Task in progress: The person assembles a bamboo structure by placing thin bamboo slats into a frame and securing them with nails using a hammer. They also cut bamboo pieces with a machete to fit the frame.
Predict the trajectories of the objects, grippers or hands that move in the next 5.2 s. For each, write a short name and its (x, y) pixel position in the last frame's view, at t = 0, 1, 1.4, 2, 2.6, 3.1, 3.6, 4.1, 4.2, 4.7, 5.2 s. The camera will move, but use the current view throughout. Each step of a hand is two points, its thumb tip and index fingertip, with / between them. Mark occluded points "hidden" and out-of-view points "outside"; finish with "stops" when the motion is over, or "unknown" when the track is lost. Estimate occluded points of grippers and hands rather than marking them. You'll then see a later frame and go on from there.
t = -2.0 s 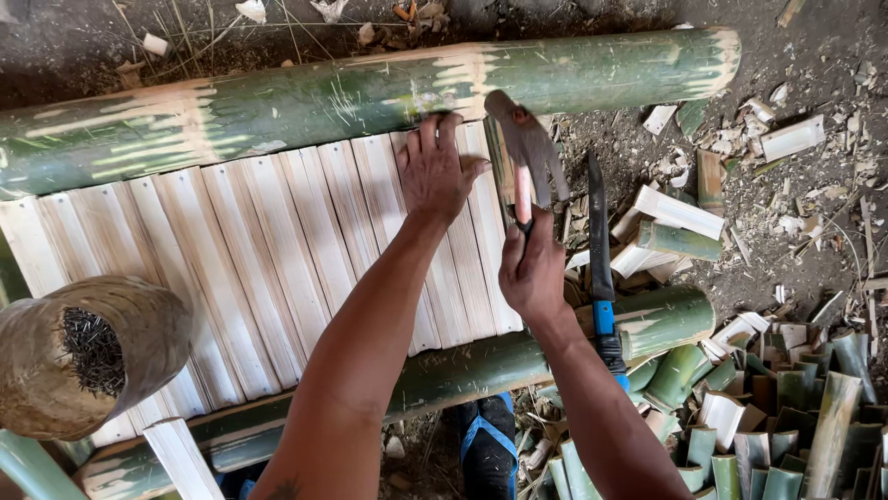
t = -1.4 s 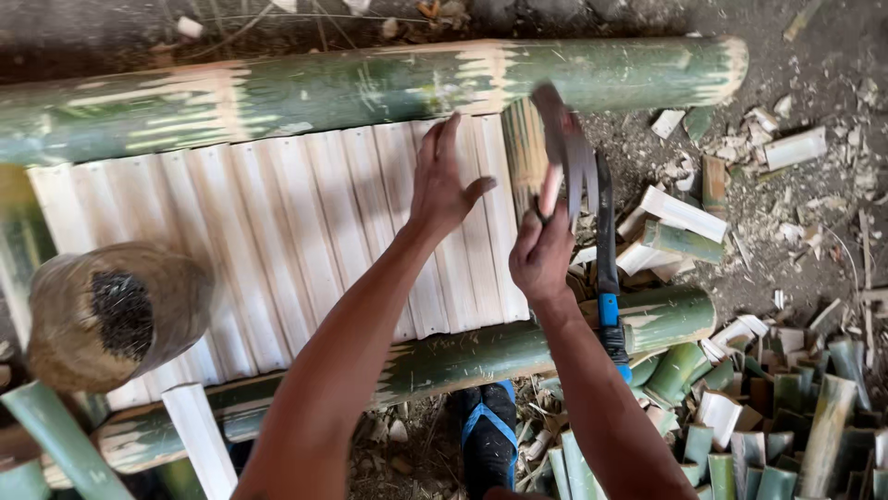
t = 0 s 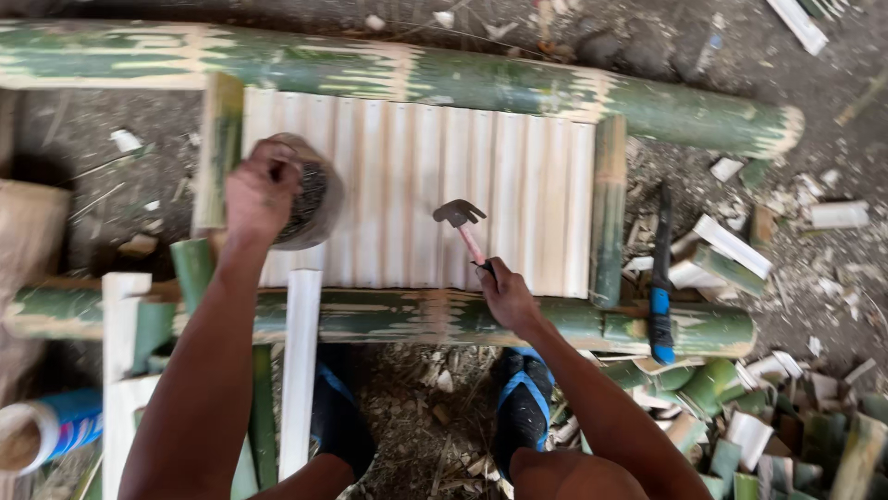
claw hammer: (472, 243) (600, 261) (607, 242) (599, 241) (589, 248) (456, 331) (445, 360) (475, 370) stops
clear plastic container of nails: (297, 194) (297, 194) (297, 194) (297, 194) (297, 194) (297, 194) (254, 193) (122, 258) (90, 283) (3, 338) (125, 326)
pale split bamboo slat: (298, 372) (298, 372) (298, 372) (298, 372) (298, 372) (298, 372) (298, 372) (298, 372) (298, 372) (205, 444) outside
left hand: (296, 168)/(293, 161) (584, 212)/(578, 211) (586, 230)/(579, 191) (589, 242)/(577, 174) (525, 267)/(533, 216) (330, 287)/(337, 262) (249, 238)/(261, 226) (126, 306)/(131, 295) (90, 335)/(96, 325) (46, 400)/(32, 393) (117, 377)/(123, 364)
right hand: (482, 273)/(486, 275) (613, 273)/(614, 274) (618, 262)/(615, 267) (610, 263)/(616, 267) (593, 276)/(605, 272) (485, 355)/(479, 334) (458, 364)/(449, 348) (358, 324)/(367, 300) (295, 349)/(334, 318) (202, 393)/(225, 387) (254, 394)/(257, 387)

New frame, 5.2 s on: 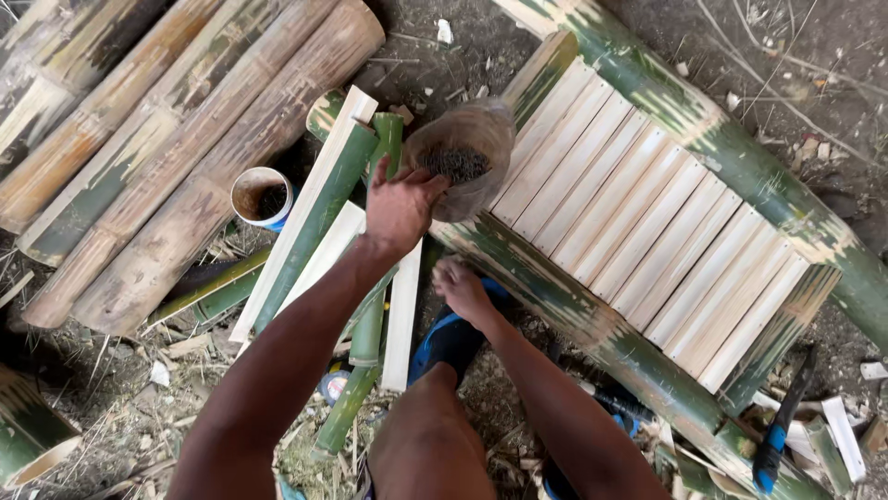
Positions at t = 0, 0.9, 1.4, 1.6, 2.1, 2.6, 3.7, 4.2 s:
machete with blue handle: (785, 414) (785, 414) (785, 414) (785, 414) (785, 414) (792, 432) (788, 456) (771, 456)
clear plastic container of nails: (459, 160) (473, 87) stops
long green bamboo strip: hidden (357, 271) (365, 303) (358, 261) (610, 143) (763, 388) (722, 453) (699, 427)
left hand: (436, 190)/(445, 184) (401, 160)/(405, 152) (359, 307)/(349, 291) (365, 263)/(364, 255) (603, 120)/(625, 92) (756, 399)/(748, 361) (704, 452)/(710, 439) (729, 462)/(729, 431)
right hand: (435, 269)/(430, 265) (485, 257)/(476, 254) (477, 278)/(471, 273) (502, 272)/(495, 268) (789, 276)/(781, 265) (763, 471)/(800, 491) outside outside

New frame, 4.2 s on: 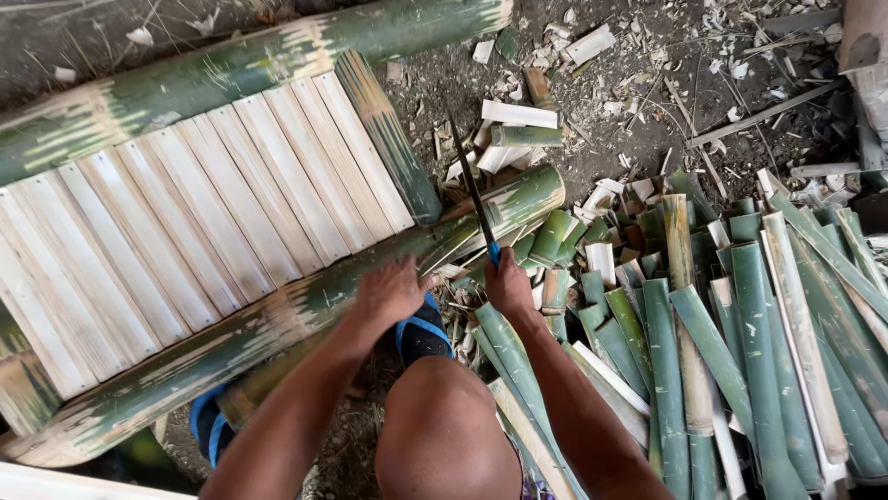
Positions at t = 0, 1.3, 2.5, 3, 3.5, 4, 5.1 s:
machete with blue handle: (475, 197) (464, 197) (150, 260) (137, 253) (288, 281) (228, 304) (344, 250)
long green bamboo strip: (375, 306) (328, 279) (56, 309) (47, 297) (62, 296) (62, 299) (49, 290)
left hand: (424, 279)/(408, 258) (392, 257)/(406, 232) (96, 325)/(114, 281) (118, 323)/(133, 294) (119, 326)/(132, 293) (116, 325)/(133, 296) (105, 308)/(133, 295)
right hand: (490, 262)/(502, 259) (487, 260)/(498, 257) (238, 291)/(258, 288) (240, 289)/(248, 274) (320, 281)/(331, 270) (249, 306)/(261, 293) (362, 243)/(380, 245)

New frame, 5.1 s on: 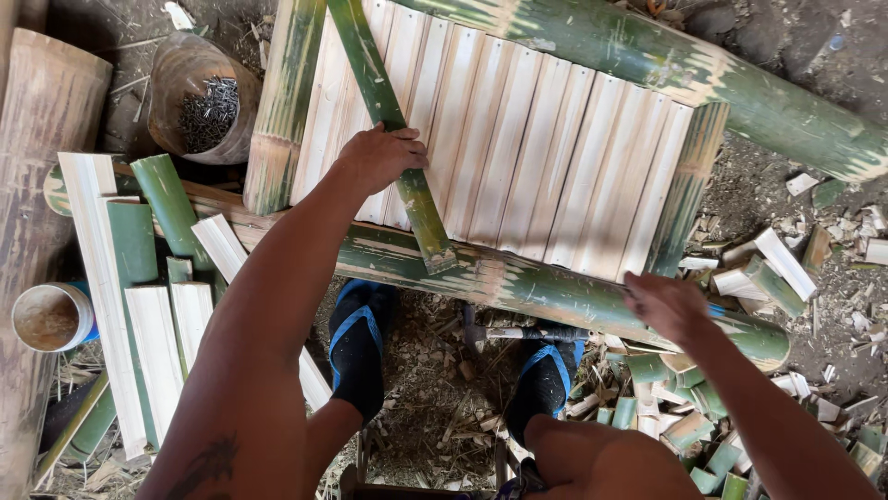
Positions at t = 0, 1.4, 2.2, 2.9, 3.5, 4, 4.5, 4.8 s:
machete with blue handle: (604, 282) (714, 312) (758, 307) (836, 312) (870, 330) (729, 337) (729, 293) (700, 287)
long green bamboo strip: (390, 125) (634, 347) (635, 345) (629, 351) (628, 350) (599, 337) (481, 195) (399, 125)
left hand: (398, 165)/(419, 170) (648, 364)/(642, 338) (643, 367)/(641, 338) (643, 366)/(638, 339) (644, 362)/(649, 331) (633, 356)/(646, 326) (562, 266)/(588, 227) (436, 199)/(468, 194)
right hand: (620, 287)/(626, 298) (702, 377)/(723, 377) (743, 380)/(759, 381) (780, 407)/(788, 409) (783, 413)/(795, 409) (713, 380)/(728, 386) (711, 335)/(750, 324) (545, 337)/(536, 324)

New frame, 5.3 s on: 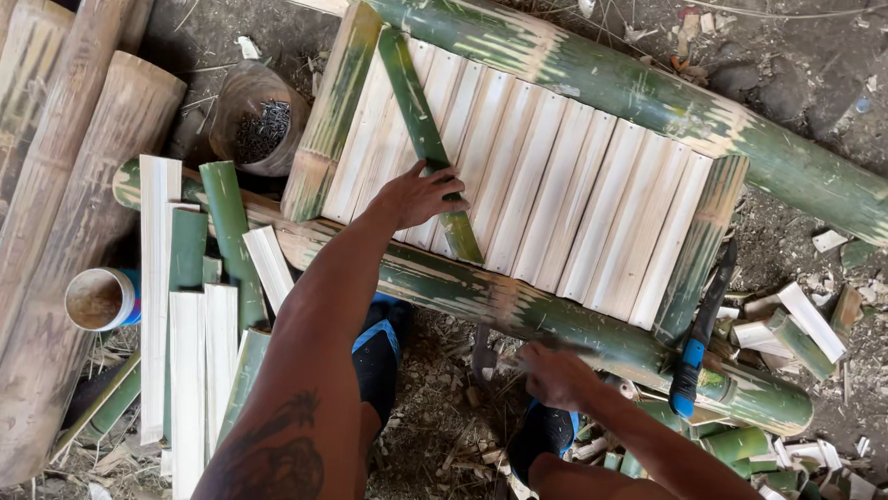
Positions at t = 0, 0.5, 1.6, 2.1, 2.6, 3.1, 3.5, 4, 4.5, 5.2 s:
claw hammer: (516, 362) (479, 196) (438, 168) (438, 172) (436, 180) (474, 83) (433, 69) (444, 59) (439, 70) (437, 76)
long green bamboo strip: (429, 144) (416, 140) (398, 124) (398, 124) (407, 143) (428, 163) (425, 159) (413, 148) (409, 142) (402, 139)
left hand: (430, 202)/(463, 204) (407, 169)/(429, 150) (252, 158)/(251, 160) (342, 53)/(353, 53) (378, 37)/(378, 31) (386, 41)/(394, 34) (389, 41)/(393, 36) (405, 63)/(380, 16) (410, 59)/outside (412, 113)/(361, 42)
right hand: (534, 383)/(527, 360) (447, 201)/(466, 204) (397, 166)/(423, 156) (395, 171)/(424, 154) (394, 172)/(427, 161) (442, 83)/(456, 56) (423, 71)/(429, 63) (424, 68)/(430, 49) (423, 78)/(433, 73) (424, 86)/(430, 79)

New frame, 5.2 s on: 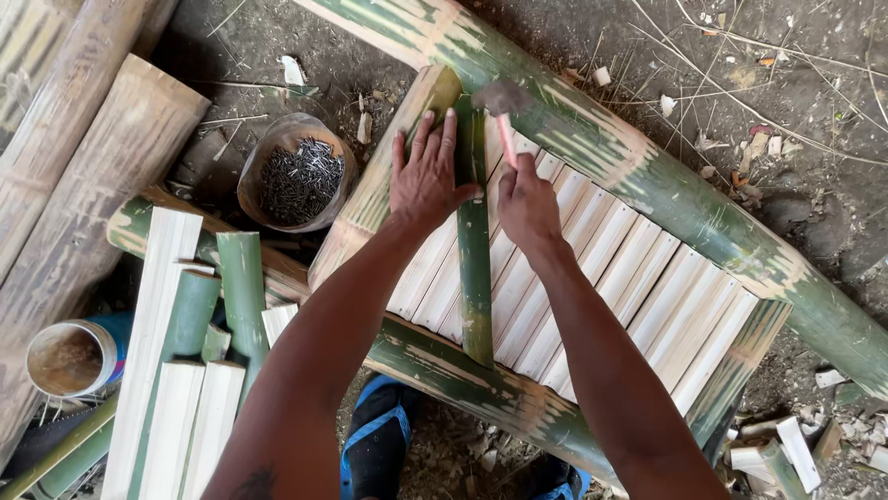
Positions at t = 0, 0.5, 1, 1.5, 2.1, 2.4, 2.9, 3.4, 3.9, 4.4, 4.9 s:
claw hammer: (508, 146) (479, 244) (477, 244) (530, 295) (528, 318) (541, 358) (534, 365) (522, 366) (520, 359) (550, 362) (522, 356)
long green bamboo strip: (473, 233) (468, 205) stops
left hand: (481, 193)/(445, 107) (386, 139)/(379, 109) (294, 191)/(294, 181) (318, 158)/(323, 153) (474, 324)/(479, 316) (478, 317)/(480, 310) (478, 324)/(474, 318) (478, 327)/(472, 317) (478, 327)/(474, 321) (467, 309)/(500, 283) (463, 308)/(500, 277)
right hand: (505, 173)/(513, 166) (455, 256)/(470, 257) (450, 265)/(462, 260) (494, 311)/(520, 309) (507, 333)/(524, 329) (545, 383)/(553, 352) (531, 388)/(537, 346) (527, 389)/(529, 348) (534, 376)/(531, 346) (539, 385)/(550, 348) (518, 380)/(529, 344)

